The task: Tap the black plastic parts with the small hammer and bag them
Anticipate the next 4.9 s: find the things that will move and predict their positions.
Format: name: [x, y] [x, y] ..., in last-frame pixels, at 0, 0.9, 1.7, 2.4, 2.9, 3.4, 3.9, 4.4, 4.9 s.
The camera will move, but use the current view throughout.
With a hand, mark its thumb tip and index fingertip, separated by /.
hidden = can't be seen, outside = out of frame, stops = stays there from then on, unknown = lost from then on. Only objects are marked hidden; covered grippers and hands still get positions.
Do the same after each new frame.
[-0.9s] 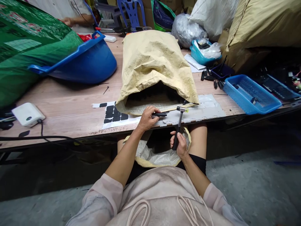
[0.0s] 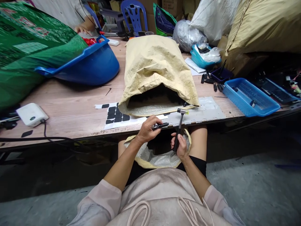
black plastic part: hidden hidden [166, 115] [165, 114] [165, 115] [165, 116] [164, 141] hidden hidden
left hand: [159, 128]/[162, 126] [168, 102]/[171, 99] [166, 117]/[166, 114] [166, 116]/[167, 114] [164, 117]/[165, 114] [166, 118]/[165, 115] [164, 143]/[165, 141] [172, 124]/[172, 126] [177, 102]/[176, 101]

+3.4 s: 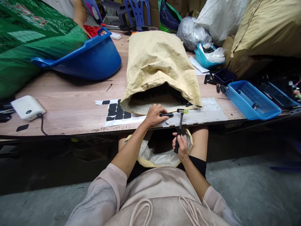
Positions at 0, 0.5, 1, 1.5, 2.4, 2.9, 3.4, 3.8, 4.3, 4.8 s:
small hammer with yellow tip and black handle: [180, 128] [179, 129] [179, 129] [179, 130] [177, 127] [172, 128] [178, 128] [182, 128] stops
black plastic part: [166, 115] [165, 141] hidden hidden hidden hidden hidden hidden hidden hidden
left hand: [168, 117]/[167, 114] [165, 142]/[165, 140] [173, 123]/[173, 125] [179, 101]/[178, 100] [167, 115]/[168, 112] [167, 115]/[169, 113] [168, 115]/[169, 112] [169, 116]/[169, 112] [169, 117]/[169, 114] [163, 146]/[165, 145]
right hand: [178, 135]/[173, 135] [178, 135]/[173, 135] [178, 136]/[172, 136] [178, 136]/[171, 136] [175, 137]/[172, 136] [172, 138]/[170, 134] unknown

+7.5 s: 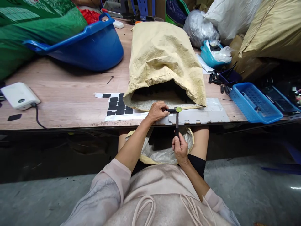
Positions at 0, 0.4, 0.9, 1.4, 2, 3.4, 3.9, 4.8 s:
small hammer with yellow tip and black handle: hidden [183, 127] [181, 127] [181, 127] [181, 127] [182, 127] [176, 127] [184, 126]
left hand: [167, 113]/[168, 111] [168, 113]/[168, 111] [167, 114]/[166, 112] [167, 119]/[166, 118] [165, 141]/[164, 140] [168, 115]/[168, 112] stops

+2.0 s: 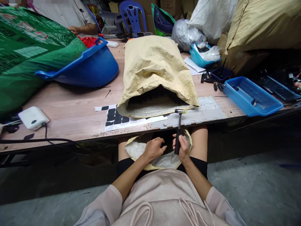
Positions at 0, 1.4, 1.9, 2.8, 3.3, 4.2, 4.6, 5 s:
black plastic part: hidden [165, 116] [165, 116] [166, 115] [166, 116] [162, 134] hidden hidden
left hand: [165, 145]/[164, 144] [165, 119]/[164, 116] [166, 118]/[166, 116] [166, 118]/[166, 116] [165, 116]/[165, 116] [165, 134]/[165, 133] [154, 97]/[152, 94] [160, 114]/[161, 112]
right hand: [179, 135]/[173, 137] [179, 136]/[175, 134] [174, 141]/[173, 134] [179, 138]/[176, 134] stops

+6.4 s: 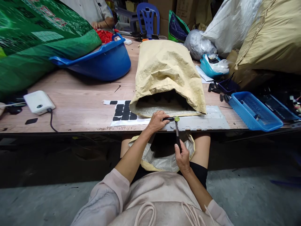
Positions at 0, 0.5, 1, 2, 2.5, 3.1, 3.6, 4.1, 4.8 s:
small hammer with yellow tip and black handle: [177, 133] [186, 134] [185, 134] [184, 134] [185, 134] [178, 134] [179, 132] [186, 132] [186, 132]
black plastic part: [169, 119] [170, 119] [171, 134] hidden hidden hidden hidden hidden hidden
black plastic part: hidden hidden hidden hidden [170, 118] [170, 118] [171, 117] [170, 118] [172, 133]
left hand: [168, 120]/[171, 118] [170, 122]/[169, 119] [172, 136]/[173, 133] [156, 101]/[153, 101] [169, 121]/[169, 119] [169, 120]/[170, 117] [169, 119]/[170, 117] [171, 120]/[171, 116] [172, 136]/[173, 132]
right hand: [175, 145]/[175, 139] [183, 142]/[179, 138] [181, 141]/[177, 138] [181, 141]/[177, 139] [182, 142]/[178, 139] [176, 145]/[176, 137] [177, 144]/[177, 136] [183, 141]/[179, 137] [184, 140]/[178, 137]

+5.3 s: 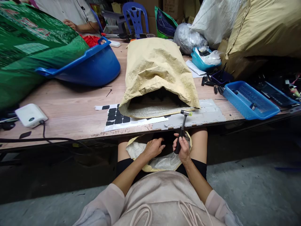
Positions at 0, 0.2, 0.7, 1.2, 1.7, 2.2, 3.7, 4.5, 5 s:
small hammer with yellow tip and black handle: [182, 129] [182, 129] [182, 130] [183, 130] [182, 130] [173, 129] [184, 131] stops
black plastic part: hidden hidden hidden [168, 115] [168, 116] [164, 116] [169, 142] hidden hidden
left hand: [164, 146]/[165, 142] [168, 136]/[169, 136] [166, 98]/[161, 97] [166, 117]/[166, 115] [166, 119]/[166, 117] [165, 118]/[167, 117] [167, 144]/[167, 142] [145, 100]/[143, 96] [151, 106]/[151, 105]
right hand: [180, 137]/[175, 135] [179, 137]/[175, 135] [179, 137]/[174, 136] [179, 137]/[174, 136] [180, 139]/[175, 137] [173, 140]/[171, 134] [185, 136]/[178, 136] [182, 136]/[175, 137] [181, 136]/[175, 137]

